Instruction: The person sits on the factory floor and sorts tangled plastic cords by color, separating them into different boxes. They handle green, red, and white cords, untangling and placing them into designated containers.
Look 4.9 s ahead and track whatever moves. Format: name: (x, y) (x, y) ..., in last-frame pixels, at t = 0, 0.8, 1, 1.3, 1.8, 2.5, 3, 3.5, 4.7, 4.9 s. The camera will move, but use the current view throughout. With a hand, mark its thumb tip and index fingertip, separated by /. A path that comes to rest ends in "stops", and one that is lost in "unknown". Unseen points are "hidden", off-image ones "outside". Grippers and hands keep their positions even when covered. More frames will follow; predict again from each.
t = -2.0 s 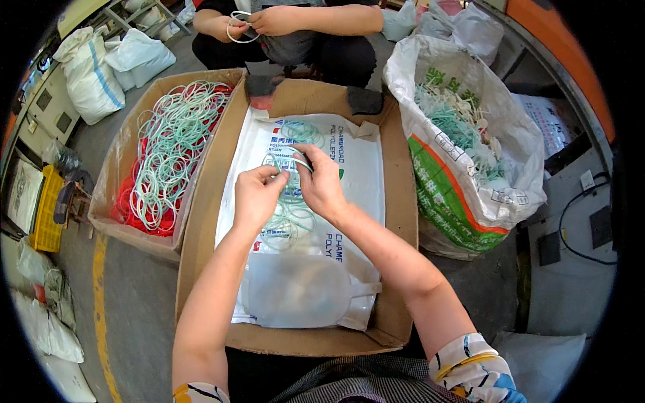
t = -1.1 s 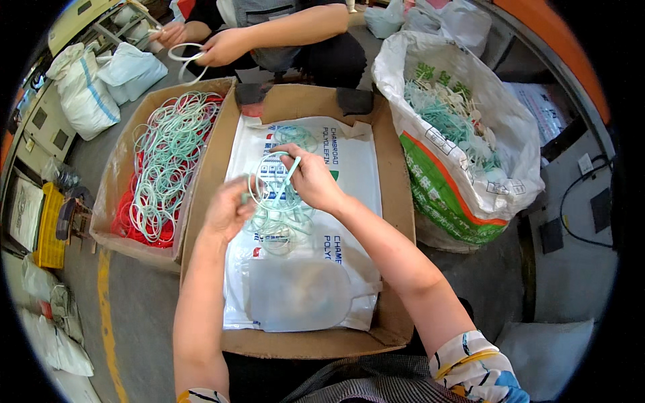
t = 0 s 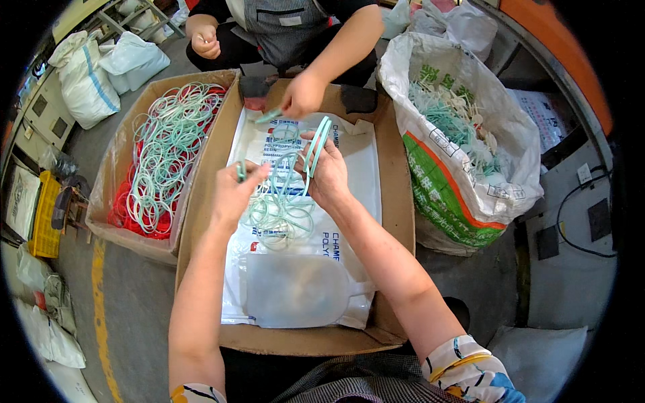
bunch of mint green plastic rings: (315, 153) (283, 170) (286, 168) (280, 170) (302, 174) (313, 179) (290, 195) (284, 170) (294, 187) (297, 183)
handful of short green plastic sprues: (242, 171) (237, 176) (228, 173) (219, 172) (215, 166) (284, 82) (213, 199) (235, 174) (259, 184) (221, 166)
left hand: (266, 166)/(265, 178) (256, 169)/(258, 187) (242, 160)/(242, 167) (240, 160)/(234, 165) (220, 149)/(222, 160) (285, 91)/(290, 101) (212, 190)/(220, 194) (259, 174)/(256, 171) (246, 153)/(261, 175) (235, 151)/(246, 159)
right hand: (314, 135)/(304, 136) (295, 153)/(295, 155) (292, 151)/(294, 153) (288, 151)/(288, 153) (318, 158)/(309, 165) (316, 163)/(305, 166) (297, 184)/(297, 175) (292, 155)/(292, 150) (284, 164)/(276, 159) (292, 156)/(283, 156)

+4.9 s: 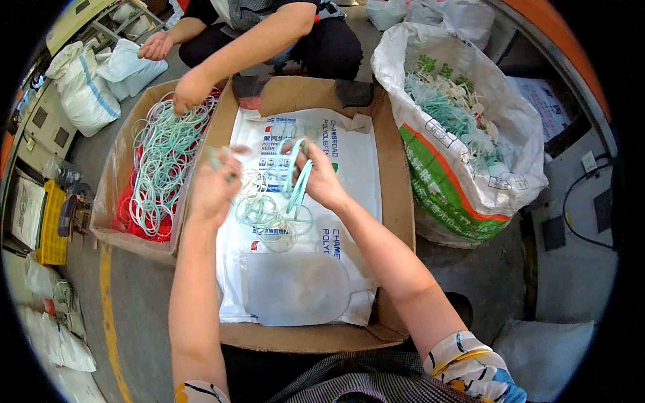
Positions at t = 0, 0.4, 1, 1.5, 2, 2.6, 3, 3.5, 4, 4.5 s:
bunch of mint green plastic rings: (297, 179) (273, 195) (289, 220) (296, 173) (296, 212) (283, 204) (302, 241) (299, 190) (286, 165) (270, 211)
handful of short green plastic sprues: (220, 165) (214, 169) (209, 174) (228, 187) (228, 189) (241, 183) (228, 179) (236, 187) (215, 181) (205, 180)
left hand: (233, 150)/(245, 157) (271, 180)/(274, 181) (216, 165)/(226, 183) (230, 173)/(242, 176) (239, 184)/(245, 188) (257, 180)/(258, 180) (230, 181)/(226, 184) (257, 191)/(261, 187) (225, 167)/(234, 176) (257, 185)/(250, 185)
right hand: (292, 153)/(283, 153) (277, 170)/(275, 155) (290, 208)/(285, 200) (298, 170)/(302, 158) (290, 191)/(291, 187) (270, 173)/(267, 171) (290, 238)/(278, 234) (280, 171)/(272, 173) (281, 156)/(273, 157) (262, 204)/(256, 208)

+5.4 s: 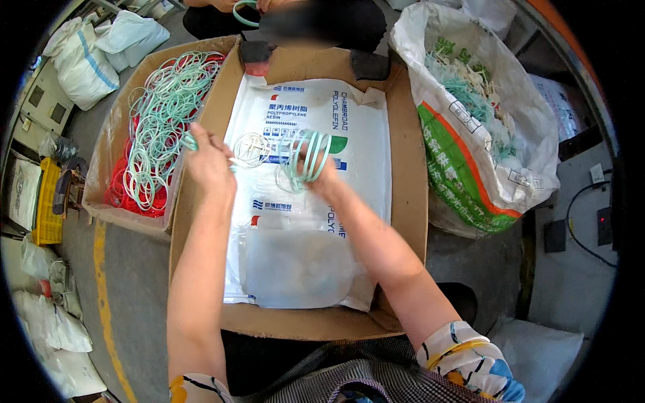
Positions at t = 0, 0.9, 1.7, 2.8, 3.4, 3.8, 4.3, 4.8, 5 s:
bunch of mint green plastic rings: (309, 157) (297, 168) (322, 163) (311, 163) (335, 169) (338, 166) (327, 151) (306, 156) (274, 144)
handful of short green plastic sprues: (192, 142) (254, 151) hidden (221, 137) (259, 152) (293, 141) (256, 124) (124, 149) (71, 193)
left hand: (206, 122)/(218, 138) (273, 156)/(270, 149) (295, 156)/(292, 150) (219, 113)/(231, 117) (268, 153)/(270, 157) (312, 153)/(312, 157) (271, 116)/(273, 120) (140, 141)/(129, 125) (77, 170)/(84, 174)
right hand: (302, 146)/(293, 145) (298, 153)/(290, 145) (292, 159)/(287, 149) (302, 154)/(300, 155) (311, 158)/(310, 155) (329, 142)/(341, 129) (334, 128)/(342, 112) (295, 140)/(294, 126) (232, 159)/(229, 148)

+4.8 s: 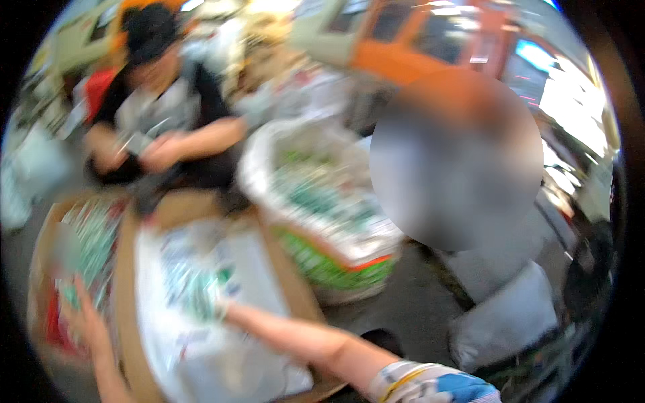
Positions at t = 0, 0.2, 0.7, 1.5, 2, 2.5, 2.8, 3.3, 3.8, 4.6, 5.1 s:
bunch of mint green plastic rings: (202, 295) (178, 291) hidden hidden hidden hidden hidden hidden hidden hidden hidden
handful of short green plastic sprues: (71, 294) (38, 321) (57, 367) (276, 225) hidden hidden hidden hidden hidden hidden hidden
clump of green and white plastic rings: hidden hidden (80, 278) (80, 278) (80, 278) (80, 278) (80, 278) (73, 295) (103, 305) (83, 300) (78, 306)
left hand: (83, 290)/(70, 274) (41, 302)/(46, 308) (49, 350)/(58, 356) (291, 217)/(287, 227) (313, 242)/(304, 232) outside/(82, 396) (112, 340)/(118, 323) (68, 322)/(69, 317) (102, 323)/(103, 299) (73, 337)/(71, 331) unknown
right hand: (191, 285)/(188, 275) (150, 306)/(146, 298) (87, 301)/(89, 274) (182, 329)/(171, 315) (283, 368)/(275, 360) (368, 393)/(361, 389) outside outside outside outside outside

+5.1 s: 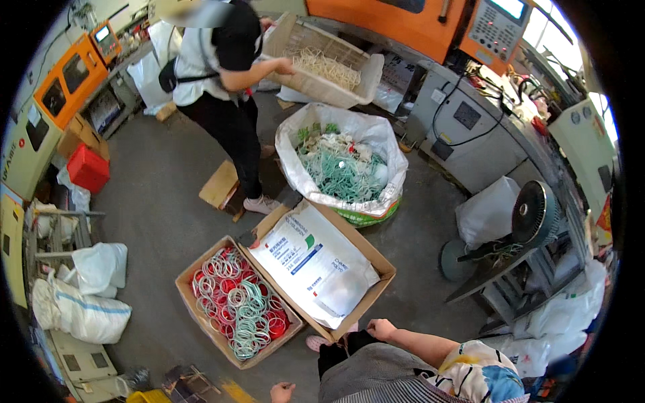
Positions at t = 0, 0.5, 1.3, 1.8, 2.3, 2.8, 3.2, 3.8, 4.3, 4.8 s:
tangle of cream plastic rings: (324, 69) (324, 69) (324, 69) (324, 69) (324, 69) (324, 69) (324, 69) (317, 244) (316, 235) (312, 244)
left hand: (294, 386)/(288, 384) (292, 371)/(286, 367) (304, 387)/(298, 383) (298, 388)/(292, 384) (286, 377)/(282, 373) (283, 384)/(278, 382) (305, 387)/(300, 385) (328, 257)/(330, 246) (296, 264)/(297, 253) (315, 246)/(301, 239)
right hand: (368, 332)/(369, 328) (389, 322)/(389, 320) (389, 331)/(390, 327) (390, 332)/(392, 328) (398, 333)/(399, 329) (393, 322)/(395, 317) (371, 294)/(371, 287) (352, 272)/(354, 269) (339, 237)/(338, 235) (320, 237)/(317, 227)

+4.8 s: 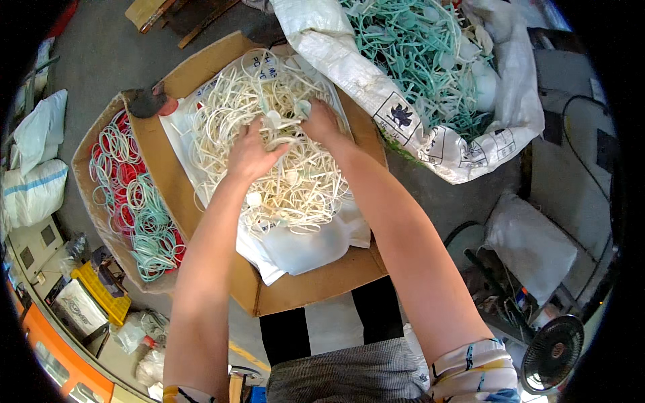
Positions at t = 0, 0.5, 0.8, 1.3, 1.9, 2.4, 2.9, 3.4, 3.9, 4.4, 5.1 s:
white plastic sprues with discs: (302, 108) (344, 149) (335, 155) (311, 181) (314, 180) (323, 184) (534, 79) (480, 46) (396, 20) stops
white plastic sprue with disc: hidden hidden hidden hidden hidden hidden (290, 161) (211, 185) (233, 176) (254, 168) (233, 185)
left hand: (280, 149)/(257, 120) (244, 168)/(240, 169) (269, 143)/(258, 129) (260, 178)/(258, 166) (300, 223)/(285, 183) (263, 188)/(267, 170) (299, 165)/(291, 151) (226, 186)/(229, 177) (299, 183)/(305, 172) (262, 170)/(254, 165) (262, 195)/(258, 186)
right hand: (305, 121)/(308, 98) (331, 164)/(338, 146) (331, 162)/(326, 153) (305, 184)/(302, 179) (302, 196)/(294, 179) (360, 160)/(332, 158) (523, 72)/(518, 77) (288, 107)/(292, 94) (319, 122)/(323, 113) (321, 162)/(317, 136) (274, 167)/(278, 154)

